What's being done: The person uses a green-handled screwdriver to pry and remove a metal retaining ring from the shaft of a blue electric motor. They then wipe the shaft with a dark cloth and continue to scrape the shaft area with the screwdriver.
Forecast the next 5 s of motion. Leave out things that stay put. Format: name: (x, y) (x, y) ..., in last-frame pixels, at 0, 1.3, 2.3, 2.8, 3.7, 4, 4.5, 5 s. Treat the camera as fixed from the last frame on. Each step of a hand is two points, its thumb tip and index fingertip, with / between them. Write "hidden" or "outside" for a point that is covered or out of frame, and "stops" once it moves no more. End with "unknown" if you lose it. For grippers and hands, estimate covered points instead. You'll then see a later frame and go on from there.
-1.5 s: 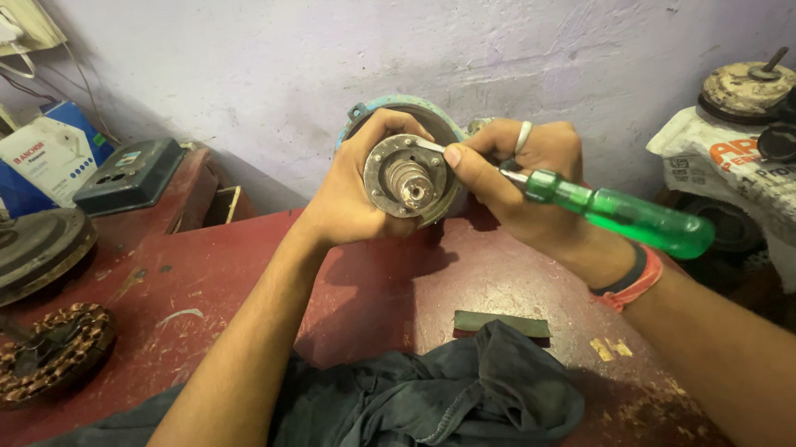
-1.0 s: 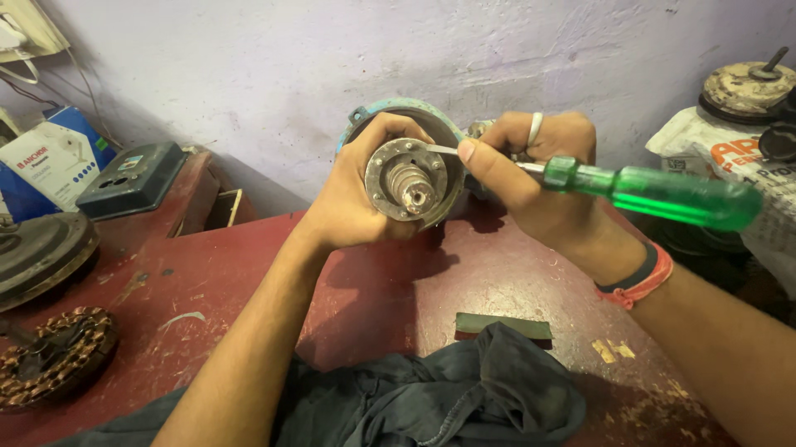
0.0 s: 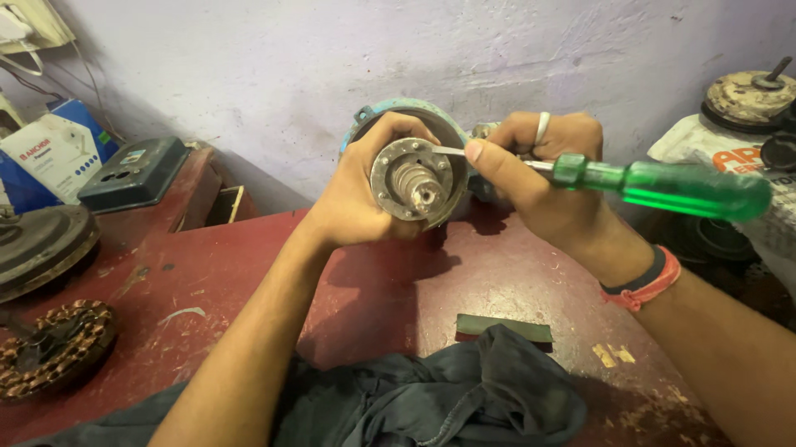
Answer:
green-handled screwdriver: (592, 175) (557, 219) (578, 251) (581, 255) (570, 259) (567, 269) (568, 277) (565, 281)
left hand: (422, 219)/(424, 143) (428, 212)/(423, 140) (442, 205)/(419, 134) (436, 214)/(427, 140) stops
right hand: (470, 144)/(478, 164) (455, 166)/(464, 171) (481, 177)/(494, 193) (489, 180)/(499, 199) (481, 180)/(492, 196) (486, 184)/(495, 202) (481, 193)/(494, 212) (489, 193)/(496, 211)

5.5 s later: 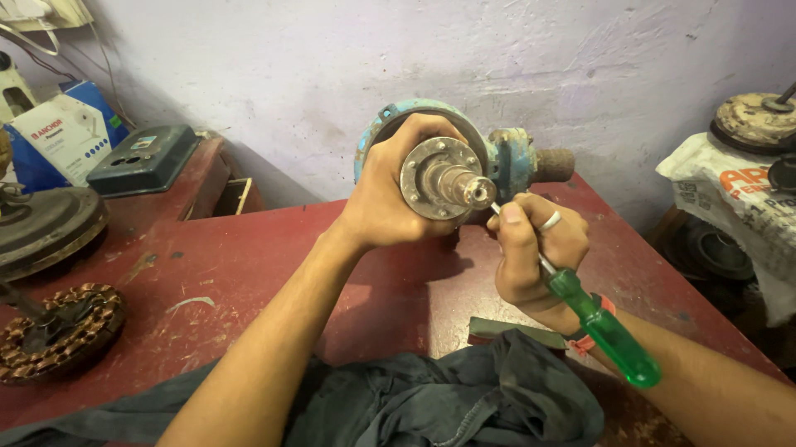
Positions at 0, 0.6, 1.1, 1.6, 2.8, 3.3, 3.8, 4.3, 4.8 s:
green-handled screwdriver: (572, 293) (552, 293) (558, 296) (557, 287) (553, 305) (551, 292) (546, 306) (548, 294) (543, 292)
right hand: (513, 204)/(500, 223) (502, 204)/(486, 227) (498, 199)/(481, 225) (499, 201)/(483, 229) (501, 202)/(489, 226) stops

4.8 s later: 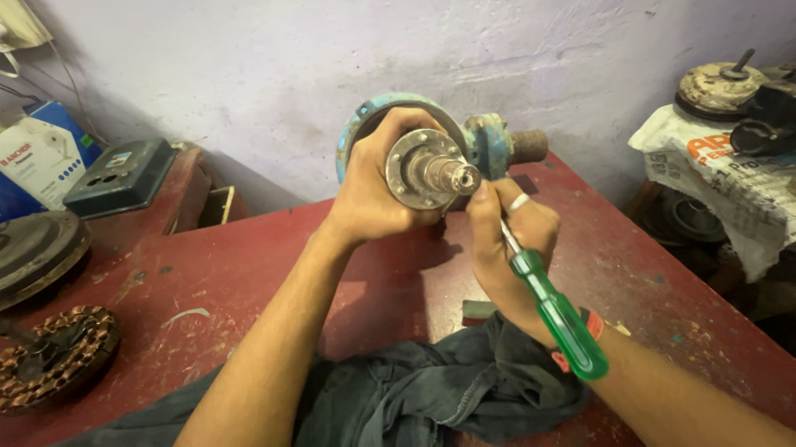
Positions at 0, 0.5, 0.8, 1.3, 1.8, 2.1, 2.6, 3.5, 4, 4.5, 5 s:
green-handled screwdriver: (532, 273) (542, 272) (549, 274) (543, 263) (546, 281) (540, 282) (541, 272) (523, 201) (514, 260) stops
left hand: (443, 202)/(435, 134) (445, 200)/(435, 134) (445, 202)/(437, 137) (443, 201)/(435, 136) (444, 202)/(435, 137) (438, 202)/(434, 136) (441, 200)/(433, 135) (446, 206)/(437, 137) (443, 209)/(439, 138) (434, 203)/(435, 113) (433, 225)/(497, 181)
right hand: (483, 188)/(477, 213) (482, 183)/(478, 210) (485, 184)/(478, 214) (486, 184)/(478, 210) (483, 184)/(482, 215) (480, 187)/(483, 222) (477, 190)/(477, 219) (526, 213)/(512, 200) (518, 272)/(515, 253) (419, 214)/(431, 93) (412, 195)/(405, 145)

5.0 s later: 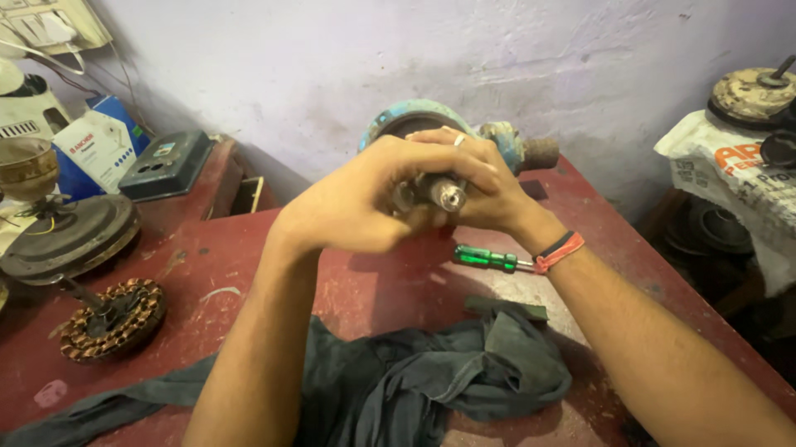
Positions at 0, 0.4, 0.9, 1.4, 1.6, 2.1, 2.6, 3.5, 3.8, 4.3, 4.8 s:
folded strip of sandpaper: (505, 307) (505, 307) (505, 307) (505, 307) (492, 308) (497, 161) (480, 173) (491, 174) (491, 170) (495, 169) (501, 174)
left hand: (430, 227)/(484, 192) (420, 201)/(462, 175) (478, 199)/(442, 144) (482, 202)/(451, 144) (482, 213)/(455, 132) (472, 199)/(465, 105) (470, 189)/(417, 132) (477, 204)/(426, 125) (478, 201)/(425, 125) (479, 200)/(426, 126) (472, 194)/(430, 128)
right hand: (420, 196)/(414, 152) (430, 208)/(427, 137) (430, 191)/(434, 151) (507, 310)/(492, 281) (504, 312)/(490, 302) (495, 177)/(491, 178) (463, 174)/(478, 191) (472, 180)/(501, 199) (474, 179)/(490, 196) (472, 184)/(481, 199) (478, 198)/(493, 206)

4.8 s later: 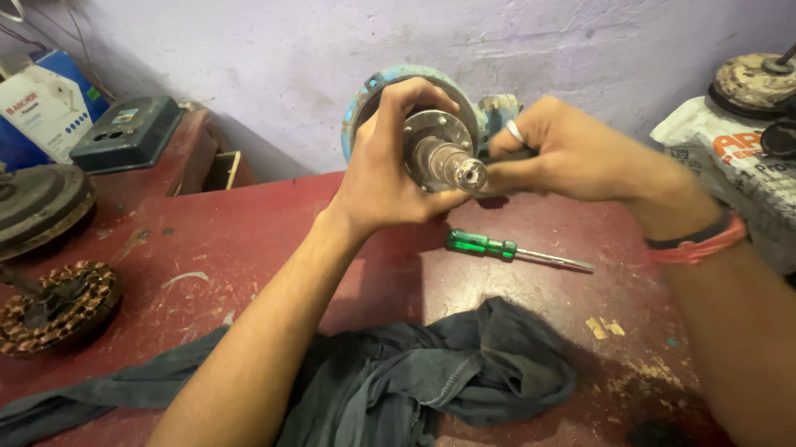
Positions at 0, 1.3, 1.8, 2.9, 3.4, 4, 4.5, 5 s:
dark grey cloth: (386, 375) (369, 355) (378, 353) (374, 359) (370, 362) (374, 363) (379, 355) (378, 386)
folded strip of sandpaper: (507, 158) (516, 292) stops
left hand: (473, 180)/(431, 99) (454, 171)/(434, 97) (453, 173)/(436, 96) (450, 177)/(422, 102) (446, 171)/(426, 101) (452, 174)/(428, 102) (461, 196)/(441, 111) (449, 188)/(430, 107)
right hand: (478, 184)/(493, 195) (456, 162)/(468, 153) (469, 164)/(457, 165) (435, 198)/(441, 180) (409, 212)/(412, 174) (407, 206)/(415, 176) (441, 227)/(436, 195) (515, 235)/(506, 221)

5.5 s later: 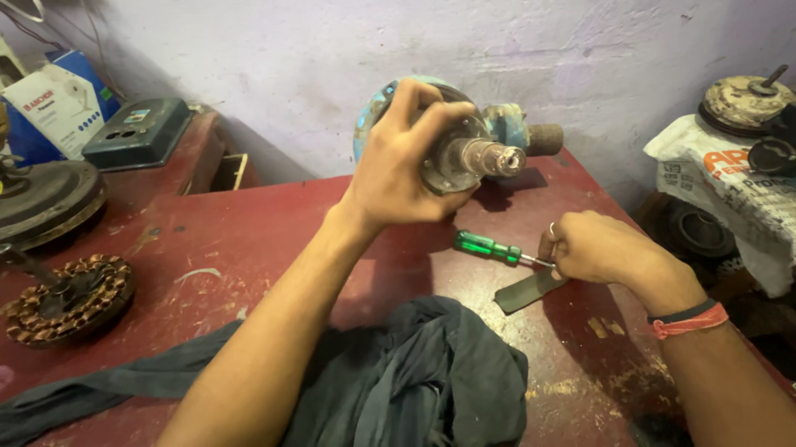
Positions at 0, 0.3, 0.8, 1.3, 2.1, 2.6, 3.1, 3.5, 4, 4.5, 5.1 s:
green-handled screwdriver: (516, 256) (523, 249) (544, 231) (584, 68) (582, 79) (584, 84) (577, 96) (592, 95) (604, 94) (606, 101) (611, 95)
folded strip of sandpaper: (530, 291) (531, 284) (501, 268) stops
left hand: (468, 183)/(470, 106) (461, 188)/(488, 102) (453, 194)/(459, 119) (456, 199)/(471, 124) (458, 196)/(487, 113) (462, 195)/(488, 114) (464, 197)/(489, 112) (464, 199)/(493, 109) (465, 202)/(487, 130) (464, 201)/(483, 122) (472, 199)/(449, 89)
right hand: (564, 255)/(549, 259) (574, 253)/(562, 255) (591, 259)/(583, 250) (543, 112)/(535, 107) (518, 130)/(515, 120) (528, 135)/(526, 132) (511, 145)/(514, 138) stops

